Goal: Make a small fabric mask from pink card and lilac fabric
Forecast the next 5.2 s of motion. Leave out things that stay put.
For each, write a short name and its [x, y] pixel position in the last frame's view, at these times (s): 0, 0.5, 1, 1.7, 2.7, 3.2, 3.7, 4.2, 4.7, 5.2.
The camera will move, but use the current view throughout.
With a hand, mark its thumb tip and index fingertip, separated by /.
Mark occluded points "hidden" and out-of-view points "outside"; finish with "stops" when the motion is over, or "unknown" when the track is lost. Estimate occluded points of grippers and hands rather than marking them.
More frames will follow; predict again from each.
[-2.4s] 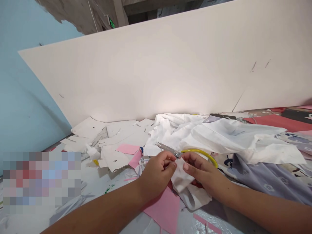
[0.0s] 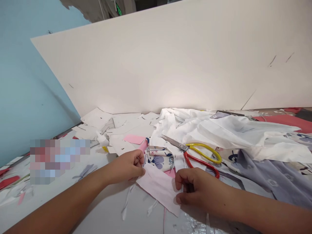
small white fabric piece: [159, 187] [160, 187] [159, 187] [159, 187] [148, 205] [147, 223] stops
pink rectangular card: [170, 174] [170, 174] [170, 174] [169, 176] [173, 169] [168, 189] [166, 182] stops
large white cloth: [232, 134] [232, 134] [232, 134] [232, 134] [232, 134] [232, 134] [232, 134] [232, 134] [223, 132] [207, 113]
lilac patterned fabric: [278, 178] [278, 178] [278, 178] [278, 178] [278, 178] [278, 178] [278, 178] [278, 178] [293, 195] [245, 148]
left hand: [141, 171]/[141, 165] [140, 172]/[140, 166] [139, 171]/[139, 167] [141, 175]/[142, 173] [131, 183]/[134, 176] [153, 181]/[152, 180] [150, 178]/[146, 176] stops
right hand: [180, 202]/[179, 192] [181, 177]/[176, 177] [179, 189]/[178, 186] [179, 184]/[179, 184] [183, 162]/[188, 165] [178, 178]/[186, 179] [183, 165]/[186, 169] [266, 92]/[271, 108] [271, 155]/[240, 130] [231, 98]/[225, 93]

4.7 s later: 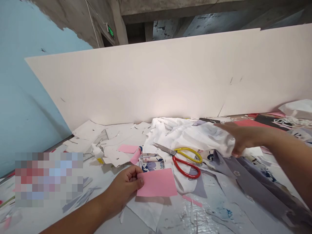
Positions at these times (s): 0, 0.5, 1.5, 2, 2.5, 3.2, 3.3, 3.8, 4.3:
pink rectangular card: [156, 183] [156, 183] [157, 185] [158, 188] [163, 200] [164, 198] stops
large white cloth: [200, 136] [187, 123] [179, 127] stops
lilac patterned fabric: [249, 180] [214, 148] [202, 142] stops
glue bottle with yellow label: hidden [248, 172] [221, 149] [210, 144] [181, 173] [172, 173] [180, 168] [183, 163] [186, 164]
glue bottle with yellow label: [98, 155] [98, 155] [98, 155] [98, 155] [98, 155] [98, 155] [98, 155] [100, 155] [166, 203]
left hand: [146, 179]/[142, 179] [145, 178]/[141, 180] [146, 181]/[140, 181] [146, 181]/[142, 184] [151, 190]/[150, 195] [140, 180]/[145, 172] [129, 167]/[134, 159] [101, 154]/[93, 139] [161, 209]/[163, 186]
right hand: [231, 151]/[211, 134] [202, 111]/[198, 107] [225, 152]/[210, 134] [211, 142]/[203, 131] [184, 167]/[178, 165] [173, 164]/[173, 163] [176, 158]/[175, 157] [189, 164]/[176, 151] [181, 212]/[172, 176]

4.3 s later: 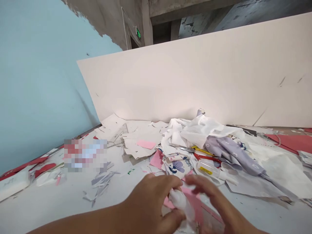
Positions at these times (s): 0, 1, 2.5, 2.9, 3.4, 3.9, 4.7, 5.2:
pink rectangular card: [194, 205] [194, 205] [194, 205] [181, 192] [185, 194] [184, 167] [177, 167] [175, 166]
glue bottle with yellow label: [182, 205] [203, 202] [203, 178] [203, 178] [204, 178] [224, 162] [181, 150] [186, 150]
left hand: [179, 208]/[182, 186] [170, 200]/[169, 189] [164, 195]/[173, 181] [167, 201]/[172, 182] [168, 195]/[169, 181] [174, 171]/[169, 161] [171, 165]/[168, 162] [166, 167]/[168, 160]
right hand: [201, 219]/[193, 179] [210, 205]/[201, 196] [202, 170]/[200, 170] [202, 171]/[199, 168] [204, 171]/[201, 171] [225, 152]/[222, 161] [179, 144]/[179, 146] [186, 142]/[185, 157]

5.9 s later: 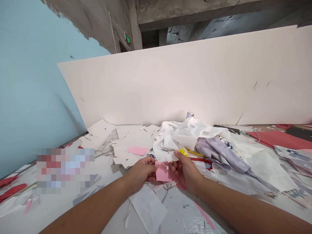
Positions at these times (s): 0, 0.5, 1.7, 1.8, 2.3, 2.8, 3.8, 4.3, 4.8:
glue bottle with yellow label: [176, 155] [174, 156] [175, 157] [174, 157] [173, 157] [172, 157] [171, 157] [170, 159] [172, 160]
right hand: [174, 150]/[177, 161] [172, 151]/[173, 160] [169, 157]/[171, 161] [168, 158]/[172, 161] [172, 154]/[173, 158] [171, 154]/[173, 157] [170, 155]/[172, 157] [168, 156]/[172, 160] [166, 159]/[169, 160]

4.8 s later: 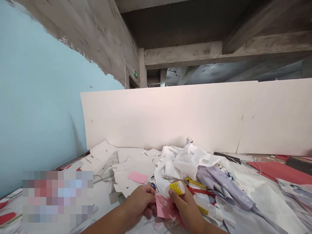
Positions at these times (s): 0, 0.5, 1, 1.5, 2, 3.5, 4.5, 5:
right hand: [169, 187]/[171, 189] [169, 186]/[171, 193] [170, 186]/[173, 192] [170, 185]/[176, 192] [169, 185]/[176, 190] [169, 186]/[176, 192] [170, 187]/[177, 194] [169, 188]/[178, 196]

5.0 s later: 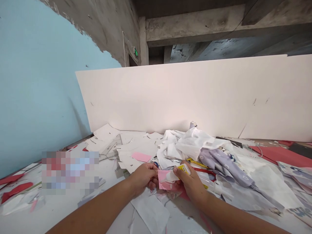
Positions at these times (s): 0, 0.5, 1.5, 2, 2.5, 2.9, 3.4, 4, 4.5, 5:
pink rectangular card: [169, 181] [169, 181] [169, 180] [170, 180] [172, 181] [173, 181] [174, 180] stops
glue bottle with yellow label: [178, 173] [179, 173] [181, 171] [183, 170] [186, 168] [188, 168] [190, 165] [193, 162] [194, 159] [195, 157]
right hand: [173, 167]/[181, 173] [174, 168]/[181, 174] [177, 167]/[185, 170] [178, 167]/[185, 169] [180, 166]/[187, 168] [182, 166]/[188, 166] [185, 165]/[188, 165] [187, 162]/[191, 163] [188, 158]/[189, 149] [189, 156]/[188, 151]

